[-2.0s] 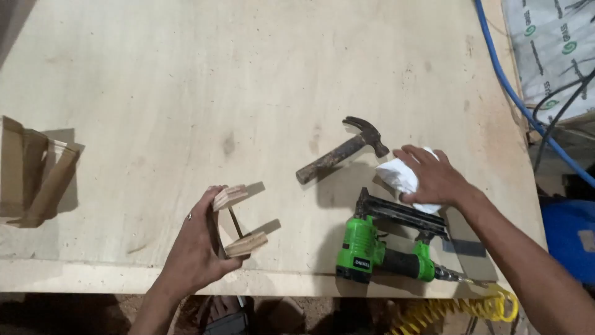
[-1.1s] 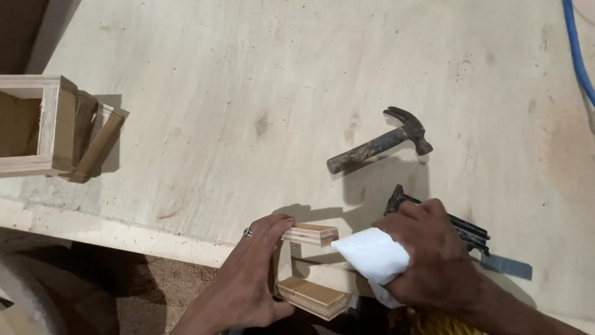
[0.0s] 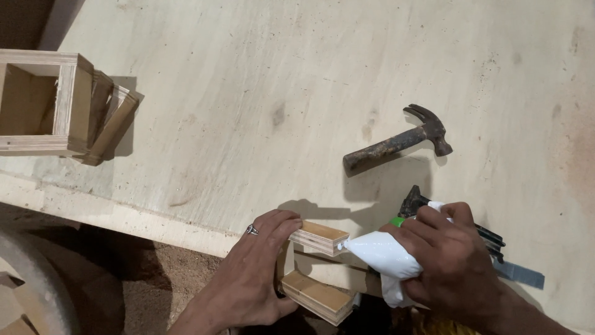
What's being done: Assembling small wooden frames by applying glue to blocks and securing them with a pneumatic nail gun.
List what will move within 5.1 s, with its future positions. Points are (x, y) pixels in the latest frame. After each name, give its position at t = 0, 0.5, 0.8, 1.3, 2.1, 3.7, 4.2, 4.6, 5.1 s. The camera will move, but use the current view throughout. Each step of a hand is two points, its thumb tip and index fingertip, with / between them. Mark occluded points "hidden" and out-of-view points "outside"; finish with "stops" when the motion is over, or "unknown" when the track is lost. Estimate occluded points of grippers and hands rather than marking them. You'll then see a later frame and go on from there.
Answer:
small plywood frame: (309, 268) (293, 243) (296, 242) (296, 244) (293, 244) (267, 187) (267, 187) (267, 187) (279, 182)
white plastic glue bag: (386, 258) (395, 292) (385, 287) (387, 290) (381, 294) hidden hidden hidden (502, 191)
yellowish plywood block: hidden hidden hidden hidden hidden hidden hidden outside (157, 242)
left hand: (305, 300)/(300, 220) (293, 290)/(273, 201) (297, 286)/(277, 198) (298, 285)/(279, 200) (295, 283)/(275, 200) outside outside outside (138, 238)/(163, 207)
right hand: (408, 265)/(386, 229) (393, 305)/(385, 259) (398, 300)/(380, 263) (393, 294)/(372, 268) (385, 286)/(361, 271) unknown

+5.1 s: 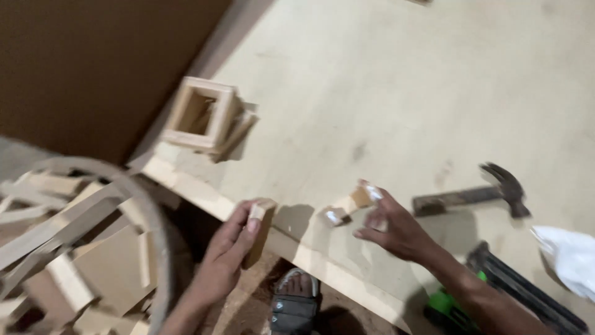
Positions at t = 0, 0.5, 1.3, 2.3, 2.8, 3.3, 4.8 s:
small plywood frame: (351, 204) (382, 233) (400, 247) (393, 251) stops
yellowish plywood block: (258, 226) (339, 244) (405, 240) (396, 248) (397, 250) (396, 250) hidden
left hand: (252, 218)/(265, 202) (352, 267)/(339, 234) (407, 257)/(412, 221) (397, 271)/(402, 230) (401, 260)/(408, 236) (401, 260)/(407, 236) (392, 266)/(381, 246)
right hand: (357, 234)/(360, 188) (378, 248)/(379, 224) (384, 251)/(379, 229) (378, 257)/(385, 243) (379, 256)/(387, 247) (379, 259)/(386, 240) unknown

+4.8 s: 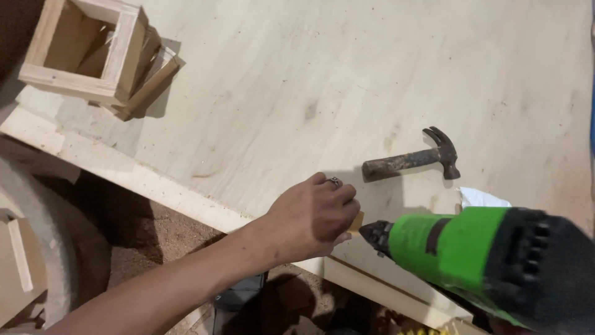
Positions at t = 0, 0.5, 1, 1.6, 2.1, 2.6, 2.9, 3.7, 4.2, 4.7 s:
small plywood frame: (353, 224) (353, 225) (354, 225) (355, 227) (330, 203) (305, 178) (321, 193) (335, 228) (331, 234) (331, 234)
green pneumatic nail gun: hidden (455, 245) (468, 237) (465, 231) (474, 232) (410, 240) (436, 243) stops
left hand: (353, 238)/(341, 218) (351, 237)/(341, 218) (348, 232)/(342, 218) (351, 227)/(343, 219) (348, 213)/(378, 194) (317, 136)/(301, 134) (330, 160)/(299, 148) (347, 246)/(348, 208) (346, 252)/(344, 214) (346, 249)/(347, 214)

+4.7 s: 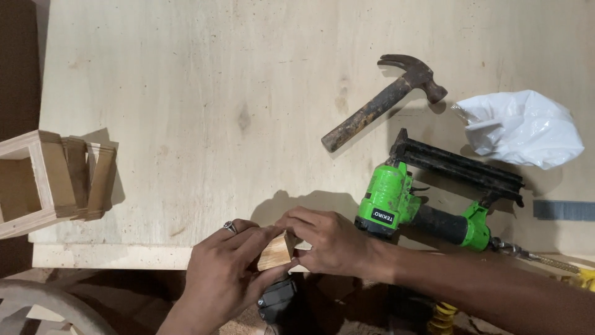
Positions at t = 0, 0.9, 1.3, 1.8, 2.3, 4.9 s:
small plywood frame: (283, 250) (282, 244) (283, 245) (302, 233) (309, 231) (6, 179)
green pneumatic nail gun: (430, 198) (424, 193) (440, 195) (393, 223) (396, 205) hidden
left hand: (297, 264)/(283, 228) (293, 260)/(277, 232) (292, 263)/(279, 234) (296, 258)/(269, 256) (297, 259)/(274, 251) outside
right hand: (286, 252)/(278, 225) (409, 236)/(422, 180) (452, 245)/(444, 204) (405, 294)/(415, 280) (425, 269)/(446, 276) unknown

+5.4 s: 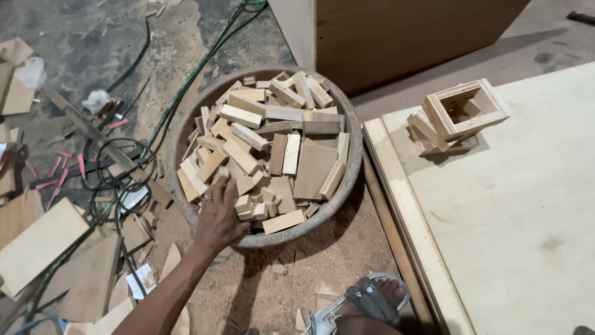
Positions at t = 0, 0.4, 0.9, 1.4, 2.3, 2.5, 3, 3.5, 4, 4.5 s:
bunch of plywood blocks: (225, 181) (243, 168) (548, 295) (550, 297) (539, 293) stops
tan plywood block: hidden hidden hidden hidden (520, 302) (521, 303) (523, 306) (526, 303) outside outside
left hand: (246, 224)/(234, 178) (274, 197)/(250, 158) (520, 324)/(579, 279) (541, 265)/(537, 253) (517, 304)/(552, 299) (516, 303)/(553, 302) (519, 305)/(554, 304) (530, 307)/(550, 301) outside outside

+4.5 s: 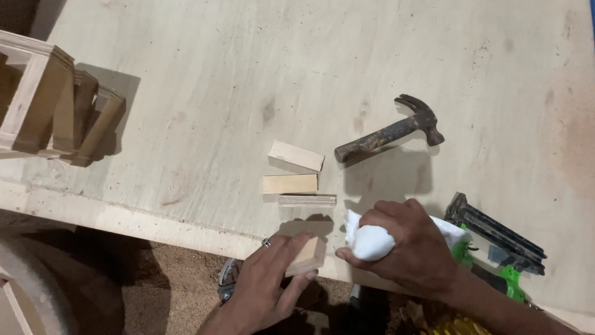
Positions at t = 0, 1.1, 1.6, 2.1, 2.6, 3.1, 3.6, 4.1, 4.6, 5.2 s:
white plastic glue bag: (377, 239) (365, 243) (366, 244) (451, 170) stops
tan plywood block: (307, 256) (284, 256) (277, 227) (242, 209) (322, 211) (314, 208) (283, 220) (280, 236) (340, 248) (352, 240)
pale plywood block: (307, 200) (307, 200) (307, 200) (307, 200) (401, 189) (360, 237) (227, 295) (193, 267) (251, 268) (272, 271)
left hand: (311, 272)/(309, 236) (283, 256)/(293, 235) (276, 227)/(281, 210) (242, 219)/(239, 185) (320, 225)/(326, 201) (308, 228)/(306, 183) (213, 314)/(190, 216) (190, 264)/(201, 245) (234, 237)/(275, 236) (266, 238)/(308, 233)
right hand: (341, 255)/(361, 232) (354, 254)/(353, 224) (345, 255)/(354, 223) (359, 210)/(369, 165) (396, 215)/(389, 216) (381, 270)/(362, 258) (332, 236)/(327, 217) (278, 256)/(272, 224) (331, 265)/(344, 239) (366, 244)/(351, 215)

